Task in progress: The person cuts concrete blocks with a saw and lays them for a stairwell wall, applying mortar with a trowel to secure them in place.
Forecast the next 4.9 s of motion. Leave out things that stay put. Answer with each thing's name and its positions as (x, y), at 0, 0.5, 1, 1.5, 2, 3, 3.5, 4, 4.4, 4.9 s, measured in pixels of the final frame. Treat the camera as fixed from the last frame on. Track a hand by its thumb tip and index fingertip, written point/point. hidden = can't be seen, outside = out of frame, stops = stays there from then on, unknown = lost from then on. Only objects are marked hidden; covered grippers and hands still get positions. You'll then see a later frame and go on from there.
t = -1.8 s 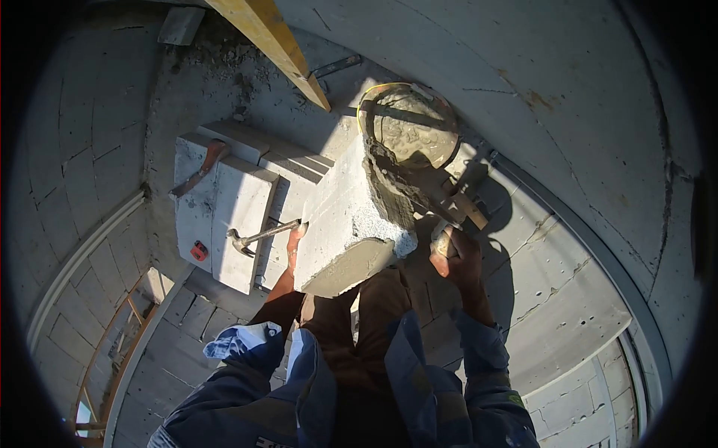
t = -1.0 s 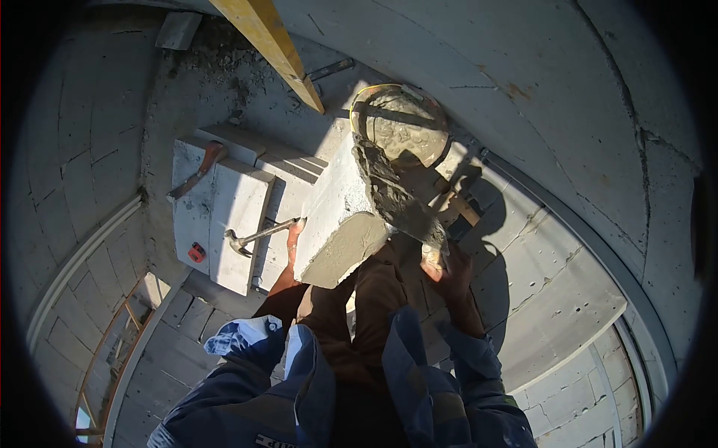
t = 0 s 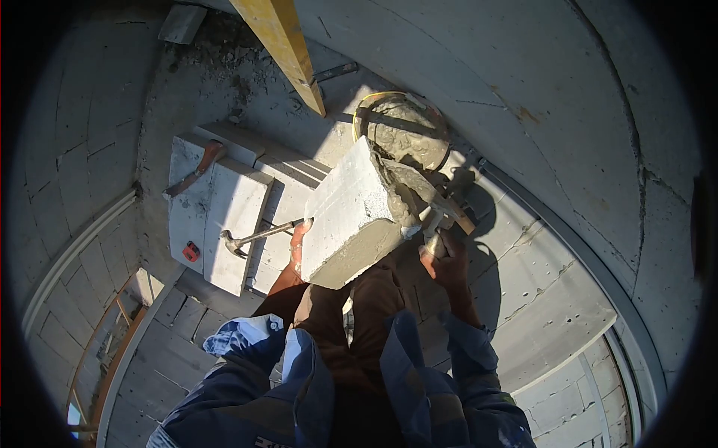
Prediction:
cut white concrete block: (350, 215) (346, 215) (340, 219) (336, 224) (339, 220) (355, 209) (340, 208) (302, 228) (267, 240) (203, 326)
mortar trowel: (424, 196) (420, 183) (424, 172) (419, 171) (407, 175) (409, 221) (456, 230) (372, 239) (411, 189) (318, 198)
left hand: (305, 221)/(332, 212) (298, 219)/(325, 215) (290, 224)/(315, 220) (288, 227)/(315, 224) (292, 225)/(318, 217) (302, 221)/(341, 208) (287, 226)/(330, 215) (259, 250)/(302, 230) (230, 268)/(262, 245) (200, 355)/(216, 336)
right hand: (424, 248)/(431, 232) (444, 233)/(448, 209) (439, 220)/(445, 197) (424, 223)/(432, 194) (410, 236)/(419, 214) (422, 244)/(431, 227) (432, 273)/(445, 262) (419, 280)/(407, 278) (426, 202)/(427, 200) (318, 223)/(328, 202)

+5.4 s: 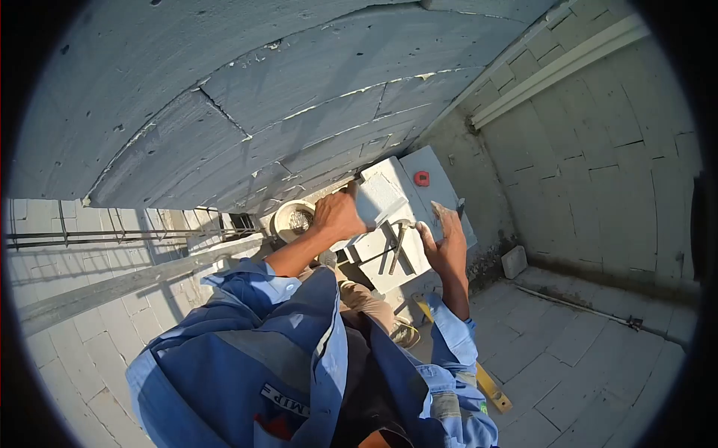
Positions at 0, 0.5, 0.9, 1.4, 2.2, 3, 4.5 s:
cut white concrete block: (372, 202) (261, 230) (226, 293) (218, 321) (222, 322) (224, 320) (230, 326)
claw hammer: (398, 243) (398, 243) (398, 243) (398, 243) (398, 243) (398, 243) (382, 235)
left hand: (370, 227)/(349, 189) (259, 261)/(235, 235) (235, 318)/(210, 306) (228, 331)/(206, 331) (234, 331)/(212, 330) (237, 329)/(214, 330) (246, 342)/(216, 345)
right hand: (425, 229)/(437, 208) (331, 214)/(345, 194) (322, 209)/(331, 190) (340, 220)/(349, 199) (356, 224)/(358, 212) (360, 232)/(364, 221) (386, 243)/(392, 252)

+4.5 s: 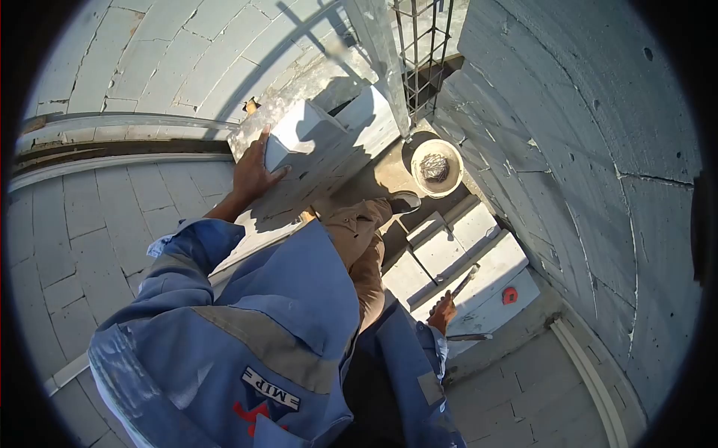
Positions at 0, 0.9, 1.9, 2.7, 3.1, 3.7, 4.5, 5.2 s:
claw hammer: (460, 287) (294, 128) (276, 141) (305, 113) (343, 120) (340, 104) (353, 161) (318, 188)
left hand: (286, 170)/(264, 129) (282, 165)/(256, 128) (265, 177)/(242, 152) (273, 181)/(252, 150) (269, 176)/(257, 153) (258, 171)/(255, 152) (265, 164)/(260, 147) (259, 177)/(266, 150)
right hand: (450, 291)/(442, 299) (328, 152)/(346, 164) (297, 158)/(321, 167) (331, 130)/(339, 150) (368, 120)/(363, 137) (362, 104)/(358, 123) (374, 164)/(369, 183) (333, 177)/(322, 184)

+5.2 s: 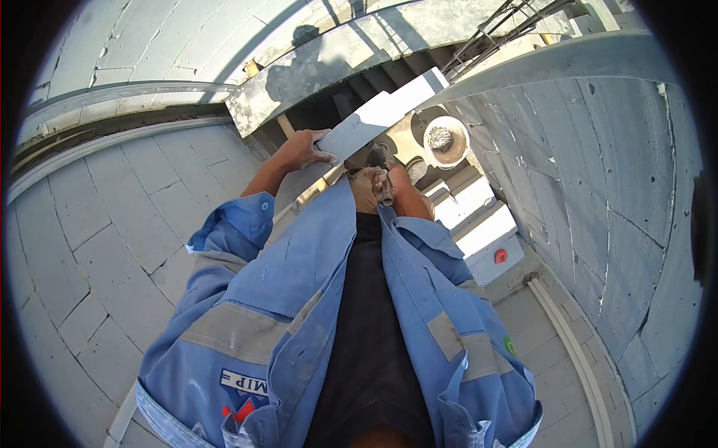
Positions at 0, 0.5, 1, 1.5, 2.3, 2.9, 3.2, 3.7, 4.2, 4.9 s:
claw hammer: (380, 171) (372, 177) (414, 173) (365, 173) (362, 168) (436, 114) (440, 97) (428, 103) (435, 106) (436, 110)
left hand: (332, 163)/(331, 133) (332, 162)/(331, 133) (330, 162)/(329, 129) (331, 164)/(331, 128) (330, 164)/(330, 130) (378, 142)/(363, 96) (385, 138)/(368, 92) (383, 137)/(367, 95) (379, 136)/(362, 94) (380, 140)/(360, 99)
right hand: (386, 159)/(379, 167) (372, 166)/(369, 173) (410, 192)/(419, 197) (379, 190)/(387, 189) (376, 184)/(386, 187) (435, 111)/(428, 126) (437, 84)/(430, 89) (432, 90)/(423, 95) (434, 92)/(425, 86) (435, 103)/(430, 93)

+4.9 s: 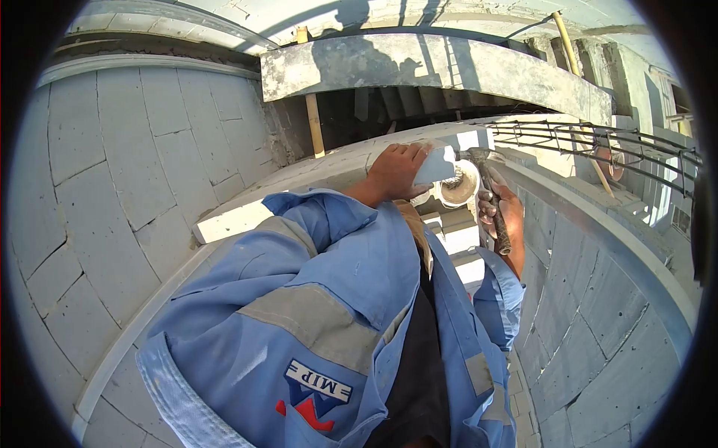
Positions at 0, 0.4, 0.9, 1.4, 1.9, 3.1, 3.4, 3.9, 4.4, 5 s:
claw hammer: (489, 188) (483, 196) (488, 189) (482, 179) (474, 151) (463, 198) (427, 200) (434, 204) (421, 193) (454, 208)
left hand: (429, 189)/(428, 143) (428, 191)/(418, 133) (404, 189)/(397, 157) (404, 192)/(396, 157) (401, 191)/(396, 158) (404, 191)/(392, 158) (403, 192)/(391, 159) (407, 199)/(394, 155) (401, 196)/(395, 151) (363, 156)/(359, 142)
right hand: (494, 185)/(489, 168) (483, 200)/(490, 183) (486, 188)/(490, 180) (481, 169)/(476, 161) (469, 144)/(464, 142) (452, 215)/(458, 209) (433, 217)/(440, 216) (442, 223)/(448, 222) (431, 212)/(437, 216) (448, 227)/(447, 235)

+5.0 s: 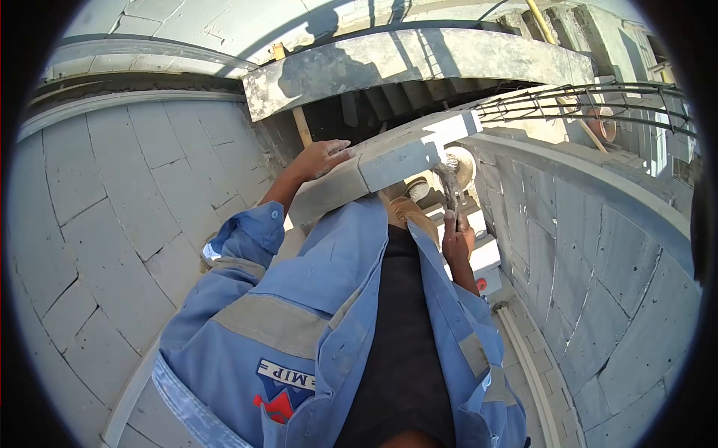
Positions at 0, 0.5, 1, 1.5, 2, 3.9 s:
claw hammer: (451, 193) (396, 192) (406, 197) (454, 217) (432, 191) (436, 285)
left hand: (353, 155)/(347, 144) (366, 176)/(358, 151) (366, 177)/(359, 153) (413, 147)/(399, 127) (400, 135)/(388, 133) (474, 199)/(477, 175)
right hand: (447, 212)/(448, 220) (405, 211)/(416, 211) (415, 215)/(422, 214) (453, 232)/(447, 235) (438, 215)/(440, 216) (392, 294)/(387, 292)

